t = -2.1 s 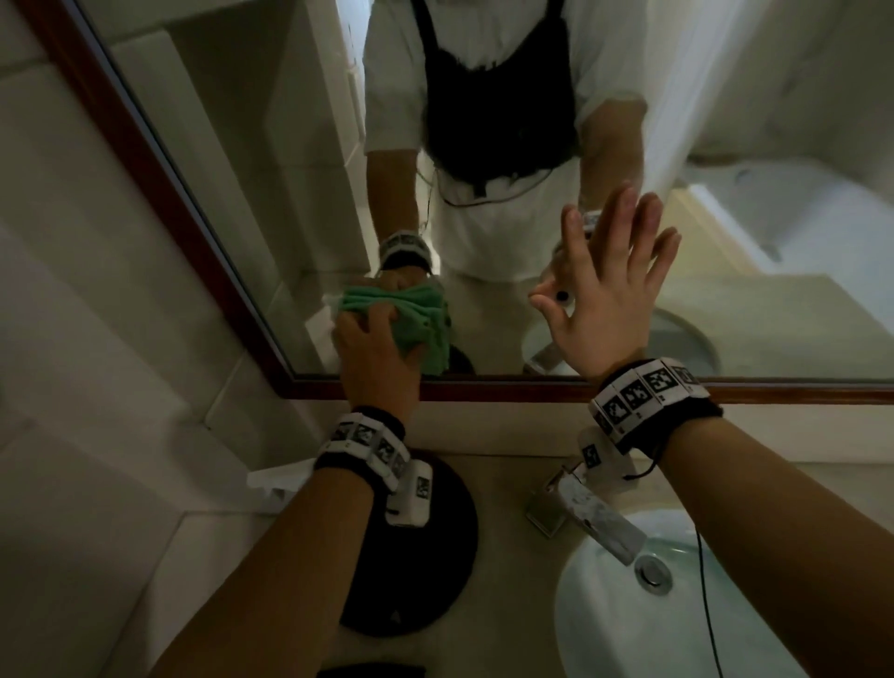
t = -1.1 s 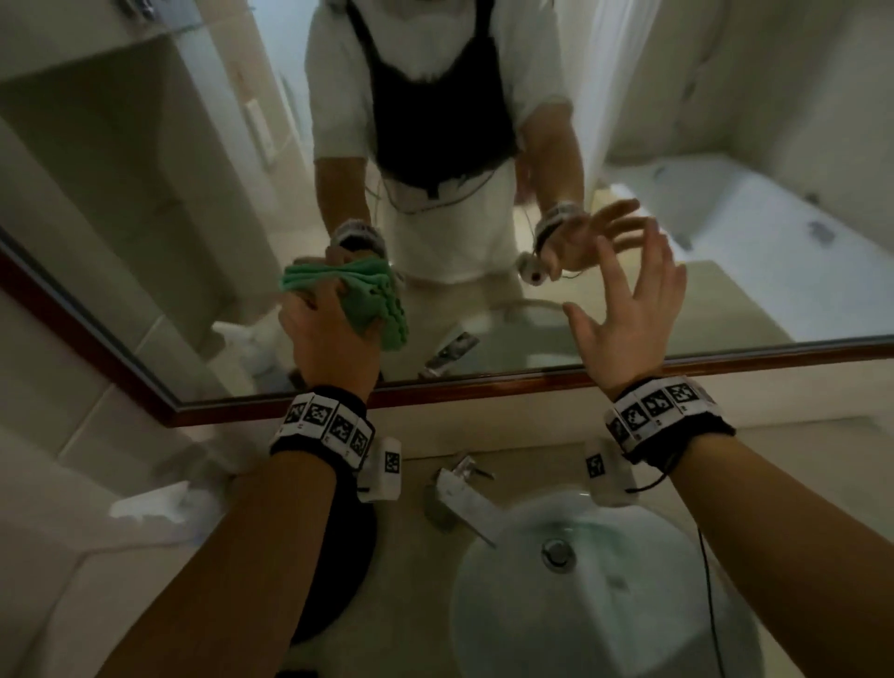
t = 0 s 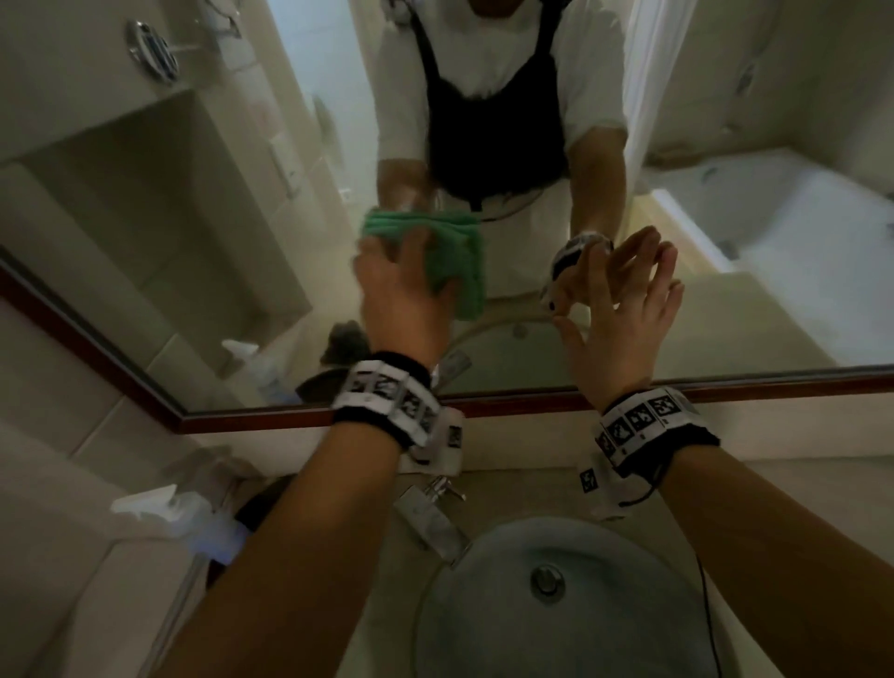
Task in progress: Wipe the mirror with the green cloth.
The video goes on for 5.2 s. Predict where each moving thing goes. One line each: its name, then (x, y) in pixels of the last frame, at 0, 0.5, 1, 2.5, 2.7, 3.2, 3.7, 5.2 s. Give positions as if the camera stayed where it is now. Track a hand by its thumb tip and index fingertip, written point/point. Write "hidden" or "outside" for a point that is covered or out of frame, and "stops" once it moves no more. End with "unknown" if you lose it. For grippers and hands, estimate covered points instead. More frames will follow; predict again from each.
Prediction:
green cloth: (436, 254) (331, 262) (493, 282) (403, 360) (430, 368) (277, 376) (459, 352) (544, 99)
left hand: (453, 278)/(421, 236) (362, 281)/(306, 257) (511, 304)/(478, 266) (260, 341)/(226, 281) (244, 353)/(219, 296) (216, 373)/(199, 319) (282, 360)/(261, 298) (289, 289)/(254, 206)
right hand: (558, 314)/(602, 246) (563, 315)/(602, 249) (577, 323)/(600, 261) (398, 389)/(404, 355) (413, 387)/(429, 362) (285, 418)/(268, 375) (470, 399)/(460, 340) (543, 129)/(547, 81)

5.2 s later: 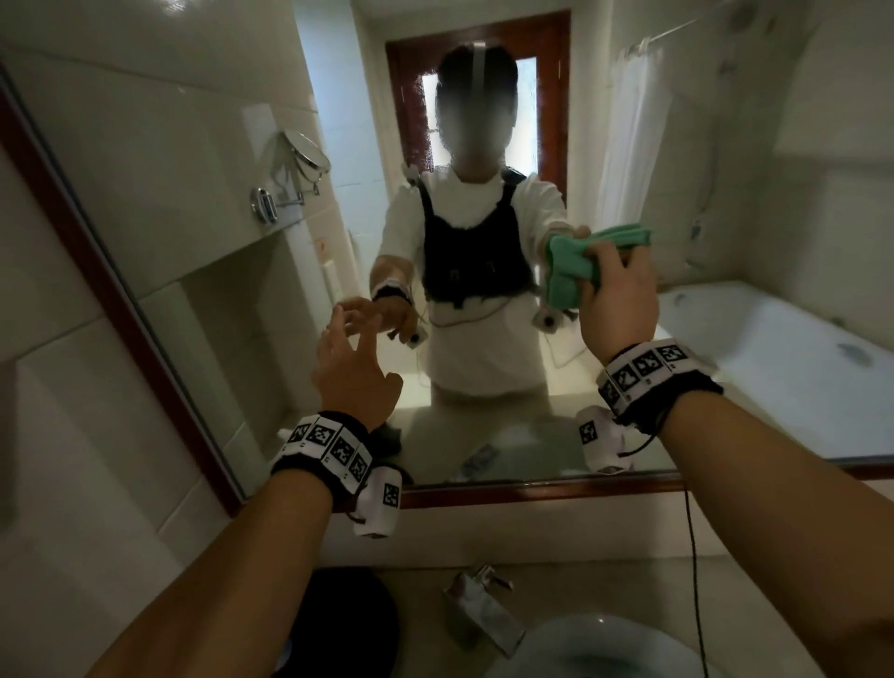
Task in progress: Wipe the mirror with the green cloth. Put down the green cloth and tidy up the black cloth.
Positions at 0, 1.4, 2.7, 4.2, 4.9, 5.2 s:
green cloth: (587, 261) (311, 559) (342, 591) (335, 599) stops
left hand: (392, 379)/(374, 319) (281, 558)/(292, 536) (333, 596)/(337, 600) outside outside outside/(285, 662)
right hand: (587, 278)/(588, 251) (320, 552)/(326, 536) (342, 617)/(345, 592) outside (316, 658)/(318, 657) (323, 671)/(326, 636)

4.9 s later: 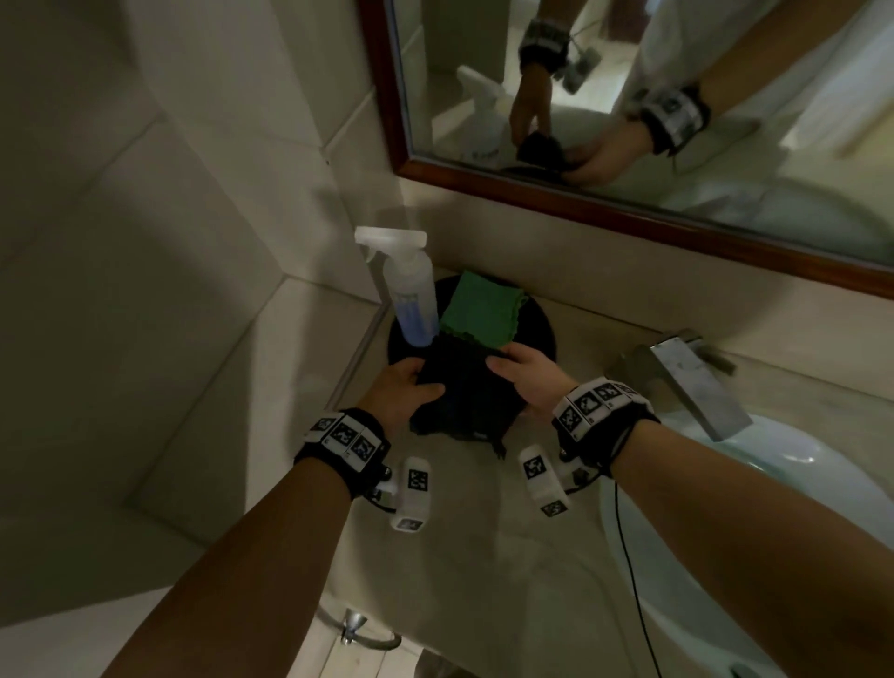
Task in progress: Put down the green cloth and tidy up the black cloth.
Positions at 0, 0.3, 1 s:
left hand: (445, 386)/(439, 371) (433, 363)/(438, 347) (424, 368)/(424, 350)
right hand: (482, 360)/(482, 359) (483, 371)/(487, 342) (488, 361)/(489, 340)

